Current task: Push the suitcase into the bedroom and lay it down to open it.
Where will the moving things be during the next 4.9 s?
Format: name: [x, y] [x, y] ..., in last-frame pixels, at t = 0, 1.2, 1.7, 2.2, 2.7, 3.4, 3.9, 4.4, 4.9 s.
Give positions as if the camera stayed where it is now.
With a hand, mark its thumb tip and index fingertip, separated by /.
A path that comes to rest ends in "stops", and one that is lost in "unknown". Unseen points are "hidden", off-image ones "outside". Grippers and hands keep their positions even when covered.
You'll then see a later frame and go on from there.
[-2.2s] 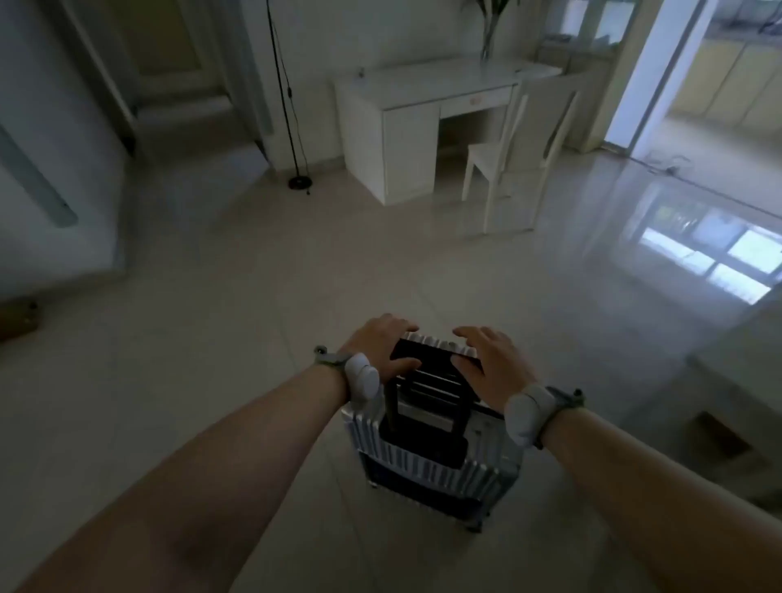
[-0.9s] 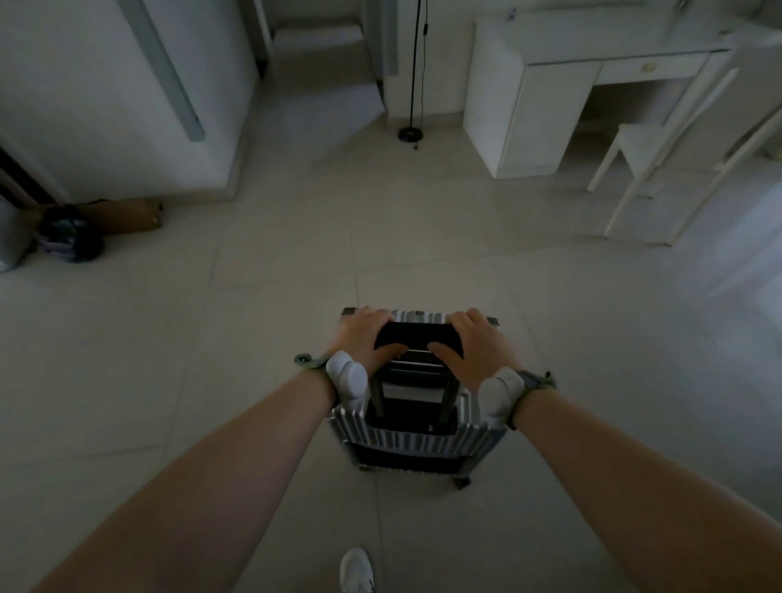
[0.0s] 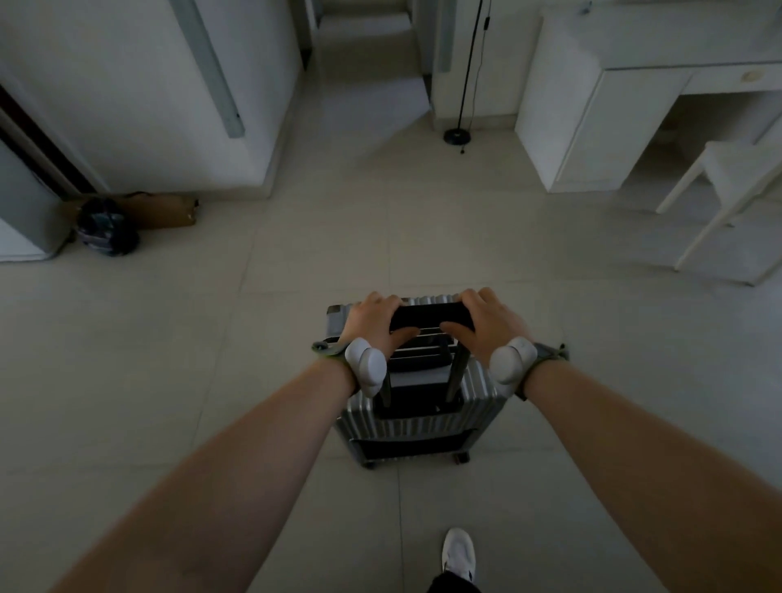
silver ribbed suitcase: [415, 385] [359, 240] [348, 180] [334, 135] [319, 96] [324, 56] [318, 34] [329, 20] [338, 7]
left hand: [417, 327]/[401, 316] [350, 194]/[341, 188] [327, 140]/[324, 139] [326, 98]/[319, 100] [318, 64]/[310, 69] [318, 32]/[311, 35] [319, 11]/[314, 15] [326, 1]/[321, 3] outside
right hand: [442, 320]/[460, 305] [370, 187]/[384, 179] [347, 136]/[365, 135] [333, 96]/[346, 96] [323, 63]/[334, 64] [323, 29]/[332, 31] [323, 12]/[331, 13] outside outside

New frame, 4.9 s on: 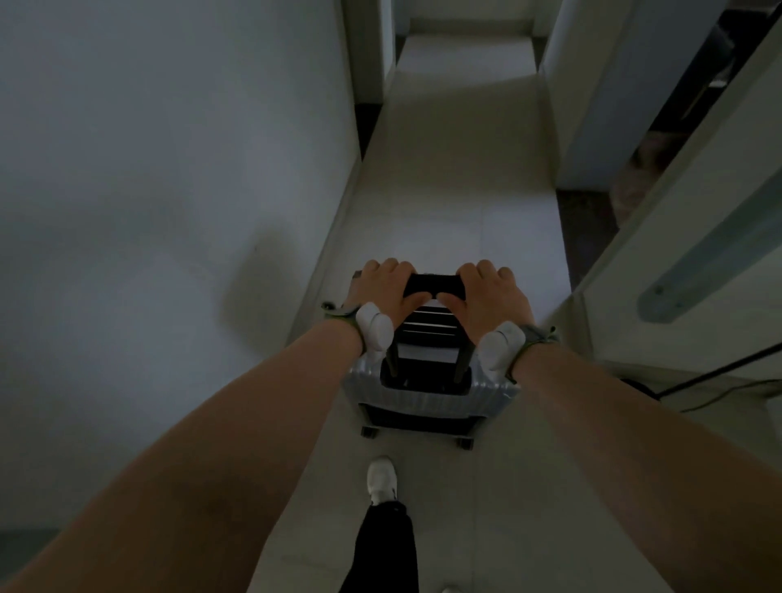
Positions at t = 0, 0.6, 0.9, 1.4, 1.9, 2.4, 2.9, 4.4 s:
silver ribbed suitcase: [428, 364] [438, 229] [451, 177] [454, 122] [443, 77] [446, 40] [444, 17] outside
left hand: [426, 290]/[406, 281] [446, 172]/[439, 166] [451, 133]/[443, 129] [451, 85]/[442, 83] [446, 43]/[437, 45] [445, 12]/[437, 12] outside outside
right hand: [442, 288]/[463, 277] [459, 174]/[477, 166] [463, 128]/[477, 123] [462, 77]/[473, 74] [454, 40]/[464, 38] [452, 8]/[460, 8] outside outside

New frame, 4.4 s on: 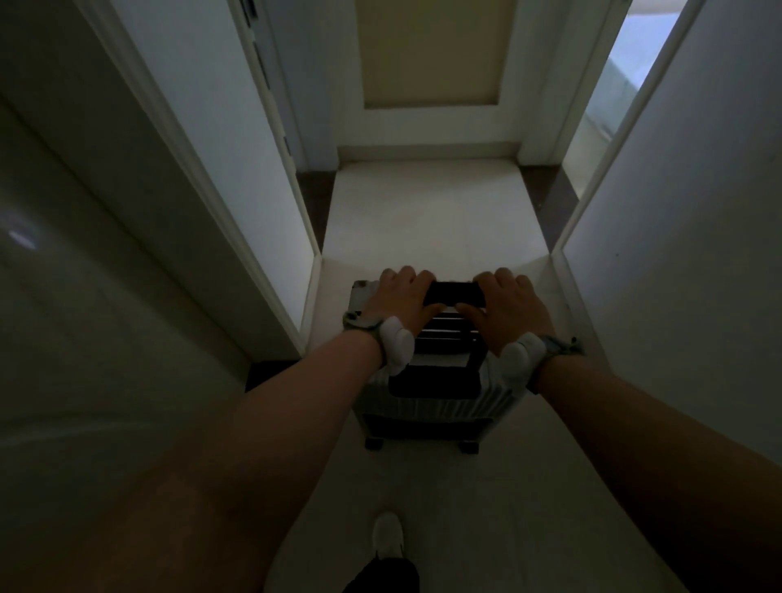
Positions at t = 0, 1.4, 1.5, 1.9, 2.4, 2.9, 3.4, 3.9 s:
silver ribbed suitcase: [434, 370] [469, 122] [474, 111] [499, 78] [529, 53] [567, 35] [623, 25] [667, 21]
left hand: [438, 301]/[424, 283] [478, 83]/[471, 81] [484, 75]/[476, 73] [506, 48]/[500, 47] [541, 28]/[537, 28] [588, 9]/[586, 9] [640, 6]/[641, 5] [694, 0]/outside
right hand: [459, 305]/[477, 287] [489, 83]/[500, 80] [494, 74]/[504, 69] [515, 45]/[526, 44] [547, 22]/[557, 22] [593, 10]/[604, 10] [648, 0]/[660, 2] [702, 1]/[715, 2]

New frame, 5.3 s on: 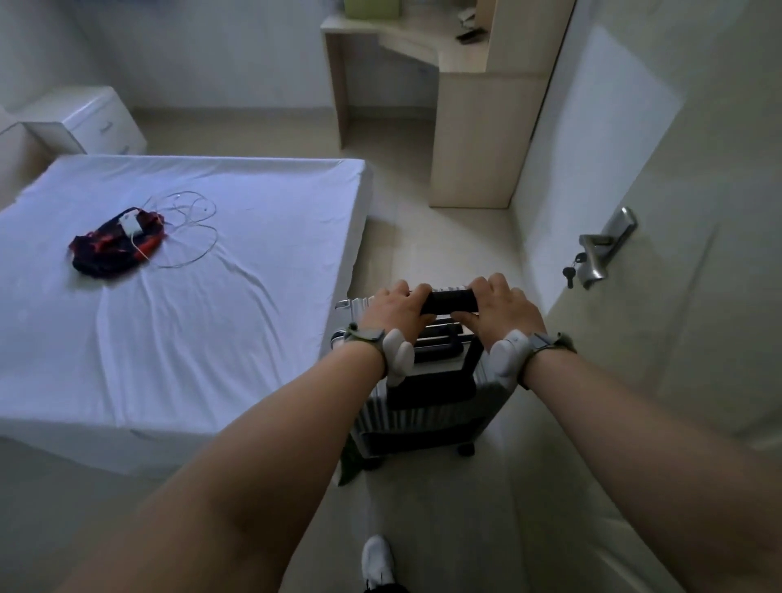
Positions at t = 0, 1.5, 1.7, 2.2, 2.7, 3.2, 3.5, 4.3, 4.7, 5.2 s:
silver ribbed suitcase: [425, 377] [449, 148] [452, 137] [468, 108] [464, 91] [461, 84] [460, 82] [456, 122] [456, 134] [455, 137]
left hand: [433, 308]/[428, 285] [461, 108]/[454, 105] [464, 98]/[456, 99] [468, 80]/[462, 80] [470, 61]/[458, 69] [472, 61]/[459, 71] [472, 62]/[460, 68] [461, 130]/[453, 140] [455, 156]/[455, 147] [451, 170]/[452, 154]
right hand: [455, 310]/[476, 291] [468, 111]/[482, 108] [471, 101]/[484, 97] [473, 67]/[483, 83] [474, 61]/[480, 75] [473, 61]/[480, 67] [474, 63]/[480, 65] [463, 130]/[465, 139] [468, 164]/[466, 149] [470, 163]/[467, 151]

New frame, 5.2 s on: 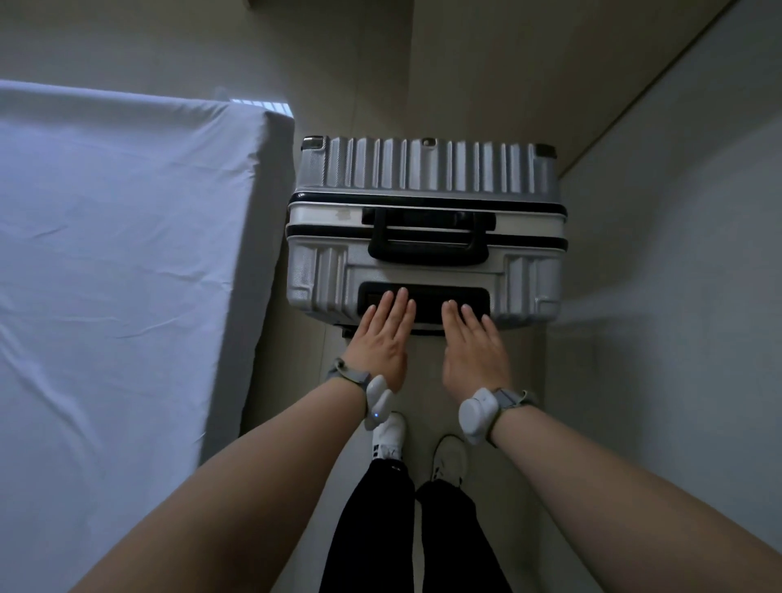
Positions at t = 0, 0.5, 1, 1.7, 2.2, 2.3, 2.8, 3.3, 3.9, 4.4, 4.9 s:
silver ribbed suitcase: [425, 235] [430, 236] [407, 259] [378, 342] [360, 391] [359, 395] [356, 394] [368, 396] [416, 384] [422, 373] [421, 367]
left hand: [400, 346]/[409, 295] [360, 283]/[352, 236] [359, 330]/[331, 290] [330, 376]/[283, 324] [299, 436]/[245, 405] [298, 440]/[243, 407] [295, 443]/[253, 411] [383, 455]/[343, 408] [457, 499]/[452, 432] [485, 476]/[491, 426] [488, 449]/[498, 408]
right hand: [450, 342]/[448, 294] [426, 305]/[426, 255] [401, 325]/[406, 270] [382, 386]/[425, 340] [377, 411]/[413, 364] [377, 414]/[414, 366] [386, 410]/[417, 359] [464, 423]/[499, 367] [498, 411]/[558, 378] [528, 398]/[556, 372] [525, 378]/[531, 362]

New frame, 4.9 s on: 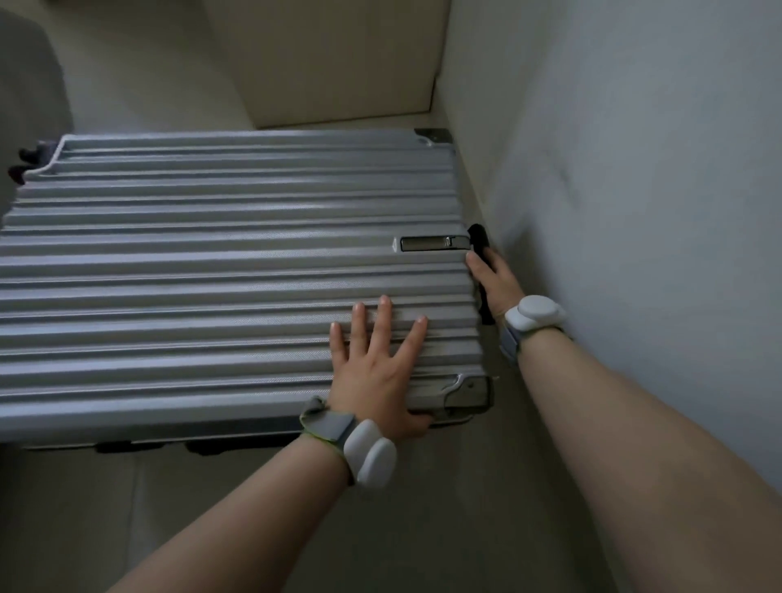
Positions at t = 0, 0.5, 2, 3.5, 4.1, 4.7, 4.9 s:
silver ribbed suitcase: [250, 275] [240, 286] [216, 342] [258, 320] [252, 323] [249, 327] [244, 338]
left hand: [434, 412]/[422, 308] [431, 394]/[418, 298] [216, 435]/[172, 367] [168, 473]/[135, 479] [161, 475]/[139, 484] [165, 477]/[135, 484] [150, 483]/[88, 497]
right hand: [461, 250]/[472, 251] [445, 256]/[458, 241] [308, 427]/[282, 370] [383, 421]/[407, 414] [386, 426]/[395, 425] [385, 428]/[400, 422] [374, 435]/[416, 418]

